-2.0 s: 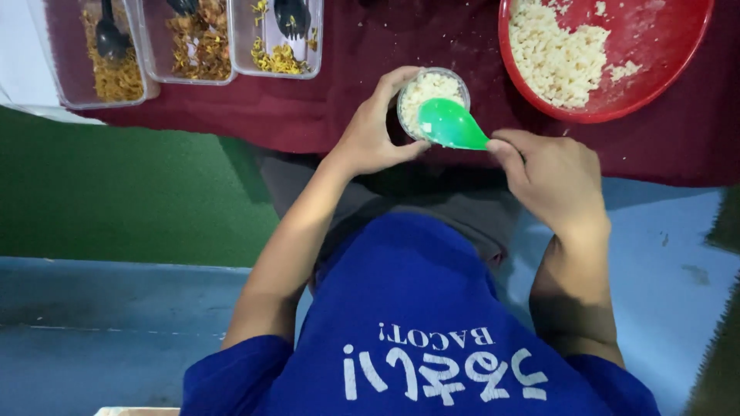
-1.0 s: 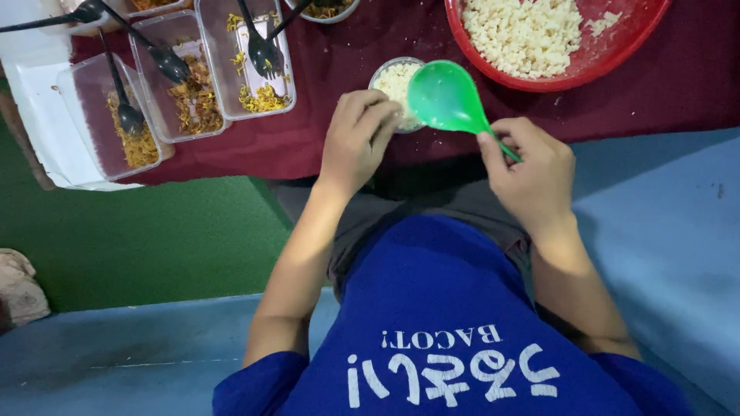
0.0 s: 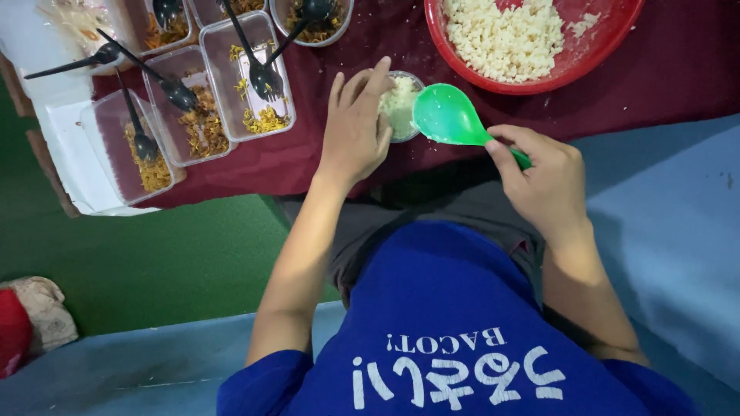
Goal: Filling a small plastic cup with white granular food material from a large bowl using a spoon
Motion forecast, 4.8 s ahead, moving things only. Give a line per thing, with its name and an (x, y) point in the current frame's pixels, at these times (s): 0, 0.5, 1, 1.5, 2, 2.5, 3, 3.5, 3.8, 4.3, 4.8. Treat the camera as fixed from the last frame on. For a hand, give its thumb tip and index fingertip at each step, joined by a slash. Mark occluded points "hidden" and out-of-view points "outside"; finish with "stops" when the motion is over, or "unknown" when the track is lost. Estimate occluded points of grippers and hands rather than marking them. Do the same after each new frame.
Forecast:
green plastic spoon: (461, 122) (470, 122) (423, 115) (400, 126) (406, 112) (413, 107) (411, 112) (409, 117) (411, 112) (413, 108) (402, 121)
left hand: (381, 117)/(384, 61) (384, 121)/(390, 55) (404, 151)/(354, 96) (407, 145)/(361, 77) (405, 152)/(362, 81) (407, 147)/(369, 75) (409, 146)/(371, 76) (407, 148)/(368, 76) (403, 146)/(361, 78) stops
right hand: (494, 143)/(492, 131) (508, 141)/(501, 131) (454, 134)/(446, 125) (437, 134)/(426, 129) (438, 131)/(424, 126) (442, 129)/(429, 119) (446, 130)/(428, 122) (440, 141)/(429, 133) (440, 144)/(429, 132) (441, 137)/(428, 124) (434, 142)/(422, 132)

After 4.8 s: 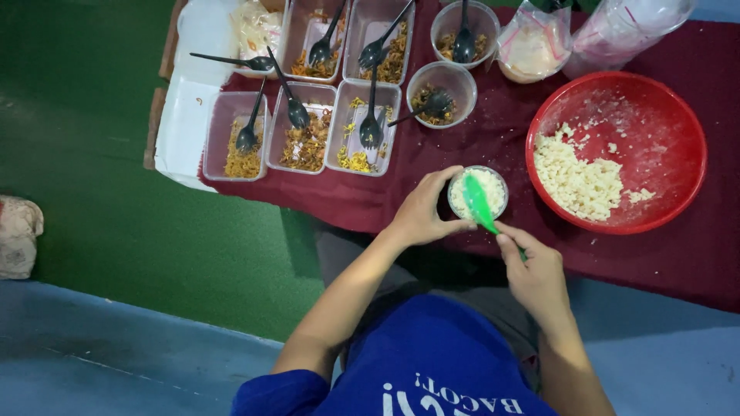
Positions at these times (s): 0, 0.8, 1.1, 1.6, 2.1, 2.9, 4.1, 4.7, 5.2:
green plastic spoon: (481, 209) (491, 202) (476, 208) (496, 198) (501, 197) (494, 200) (492, 203) (495, 202) (489, 198)
right hand: (503, 236)/(494, 224) (510, 232)/(501, 217) (501, 233)/(491, 219) (518, 226)/(504, 215) (522, 225)/(510, 215) (515, 228)/(504, 216) stops

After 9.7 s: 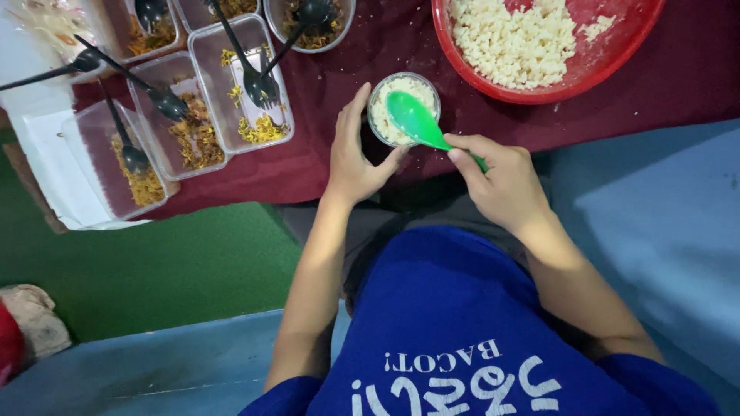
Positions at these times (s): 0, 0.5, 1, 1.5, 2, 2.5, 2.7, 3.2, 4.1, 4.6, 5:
green plastic spoon: (424, 127) (580, 20) (541, 2) (517, 44) (499, 70) (423, 103) (423, 93) (426, 99) (436, 115) (443, 148) (422, 151)
small clear plastic cup of white grains: (404, 110) (403, 108) (400, 109) (397, 110) (398, 112) (396, 112) (397, 114) (394, 114) (389, 127) (389, 131) (388, 133)
left hand: (408, 147)/(365, 84) (408, 147)/(367, 88) (409, 148)/(369, 89) (408, 149)/(367, 90) (408, 150)/(367, 90) (411, 150)/(365, 88) (410, 151)/(364, 88) (408, 148)/(368, 90) (407, 166)/(370, 91) (387, 137)/(366, 127) (370, 140)/(368, 139)
right hand: (454, 148)/(440, 137) (587, 73)/(580, 56) (568, 36)/(576, 9) (541, 82)/(546, 54) (538, 88)/(522, 87) (462, 132)/(455, 111) (465, 128)/(459, 108) (465, 132)/(463, 109) (471, 137)/(470, 120) (479, 159)/(478, 152) (453, 159)/(456, 156)

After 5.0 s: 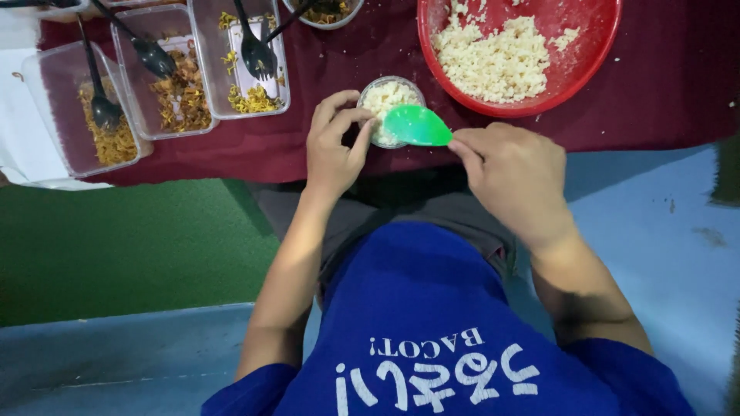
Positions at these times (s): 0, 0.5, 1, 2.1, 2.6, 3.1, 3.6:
green plastic spoon: (427, 129) (420, 115) (422, 110) (418, 113) (419, 133) (428, 131) (443, 144)
small clear plastic cup of white grains: (391, 112) (387, 108) (386, 117) (385, 133) (383, 129) (386, 130) (389, 126)
left hand: (373, 117)/(370, 115) (372, 113)/(369, 111) (355, 113)/(365, 104) (405, 167)/(369, 111) (404, 166)/(362, 108) (409, 162)/(368, 110) (410, 159)/(366, 111)
right hand: (456, 139)/(458, 138) (451, 130)/(453, 127) (453, 123)/(454, 120) (454, 121)/(453, 121) (454, 137)/(453, 141) (465, 141)/(462, 139) (479, 158)/(474, 152)

